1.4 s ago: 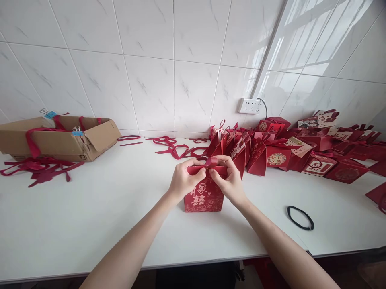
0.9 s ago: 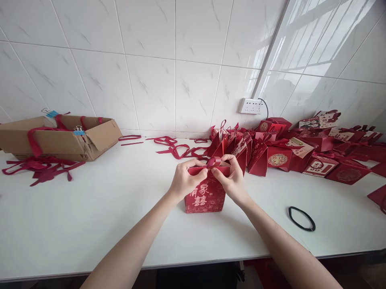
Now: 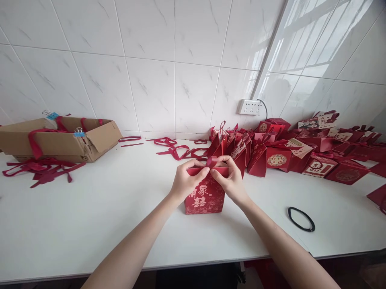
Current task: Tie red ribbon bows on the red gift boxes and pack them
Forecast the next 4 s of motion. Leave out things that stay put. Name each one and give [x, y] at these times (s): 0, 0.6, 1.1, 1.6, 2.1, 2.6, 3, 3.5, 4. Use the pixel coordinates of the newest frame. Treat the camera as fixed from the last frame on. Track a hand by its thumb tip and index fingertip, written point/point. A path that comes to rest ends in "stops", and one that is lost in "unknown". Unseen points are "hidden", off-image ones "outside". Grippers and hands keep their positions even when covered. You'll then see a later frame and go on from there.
red gift box with gold characters and ribbon loop: [205, 191] [205, 191] [202, 182] [230, 161] [218, 164] [206, 167] [203, 165] [204, 165] [210, 189]
left hand: [209, 167]/[206, 171] [208, 165]/[205, 169] [192, 153]/[191, 159] [184, 150]/[194, 161] [198, 158]/[203, 168] [187, 151]/[198, 155] [192, 160]/[198, 165] [192, 163]/[192, 160] [183, 157]/[191, 166]
right hand: [210, 168]/[216, 163] [212, 168]/[219, 161] [208, 167]/[207, 167] [220, 160]/[212, 164] unknown

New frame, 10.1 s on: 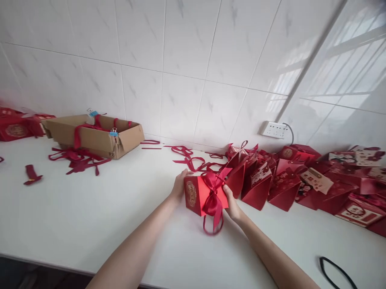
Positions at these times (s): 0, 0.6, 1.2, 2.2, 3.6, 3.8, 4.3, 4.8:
red gift box with ribbon bow and cord handle: [205, 193] [212, 181] [205, 196] [214, 191] [219, 187] stops
right hand: [221, 184]/[209, 187] [220, 184]/[221, 186] [253, 189]/[243, 183] [229, 183]/[231, 192] [218, 204]/[227, 173] [233, 185]/[234, 183] [233, 181]/[225, 185] [221, 208]/[227, 171]

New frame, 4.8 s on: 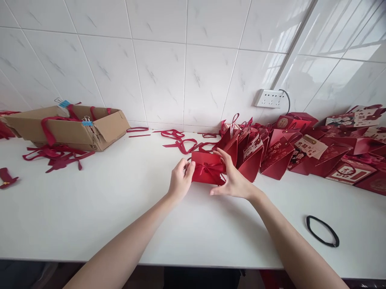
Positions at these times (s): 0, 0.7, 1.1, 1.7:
left hand: [192, 162]/[186, 172] [206, 174]/[206, 179] [210, 177]/[211, 185] [209, 178]/[211, 184]
right hand: [210, 188]/[215, 149] [205, 180]/[224, 148] [204, 183]/[229, 152] [204, 183]/[228, 152]

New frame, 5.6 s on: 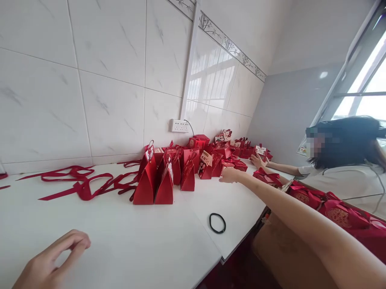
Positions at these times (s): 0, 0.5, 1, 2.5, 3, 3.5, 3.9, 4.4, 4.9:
red gift box with gold characters and ribbon loop: hidden [221, 154] [222, 138] [74, 266] [80, 263] stops
right hand: [220, 180]/[223, 179] [217, 157]/[221, 156] [229, 136]/[232, 133] [107, 215]/[90, 214] [103, 227]/[92, 231] [102, 223]/[99, 230] [102, 223]/[102, 229] stops

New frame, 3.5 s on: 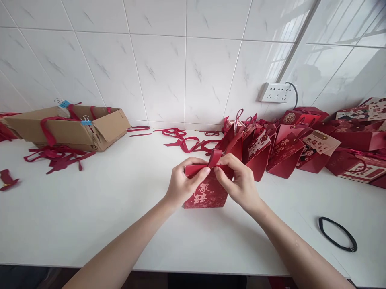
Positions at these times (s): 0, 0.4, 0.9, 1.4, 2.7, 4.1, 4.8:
red gift box with gold characters and ribbon loop: [206, 187] [206, 187] [207, 188] [206, 188] [233, 172] [201, 164] [213, 159]
left hand: [209, 167]/[207, 171] [208, 165]/[205, 174] [207, 166]/[202, 175] [208, 165]/[202, 176] [208, 181]/[202, 187] [190, 157]/[201, 162] [195, 161]/[212, 182]
right hand: [217, 166]/[215, 171] [216, 166]/[217, 171] [215, 165]/[216, 170] [215, 165]/[215, 170] [225, 156]/[225, 159] [232, 164]/[223, 155] [227, 154]/[219, 157]

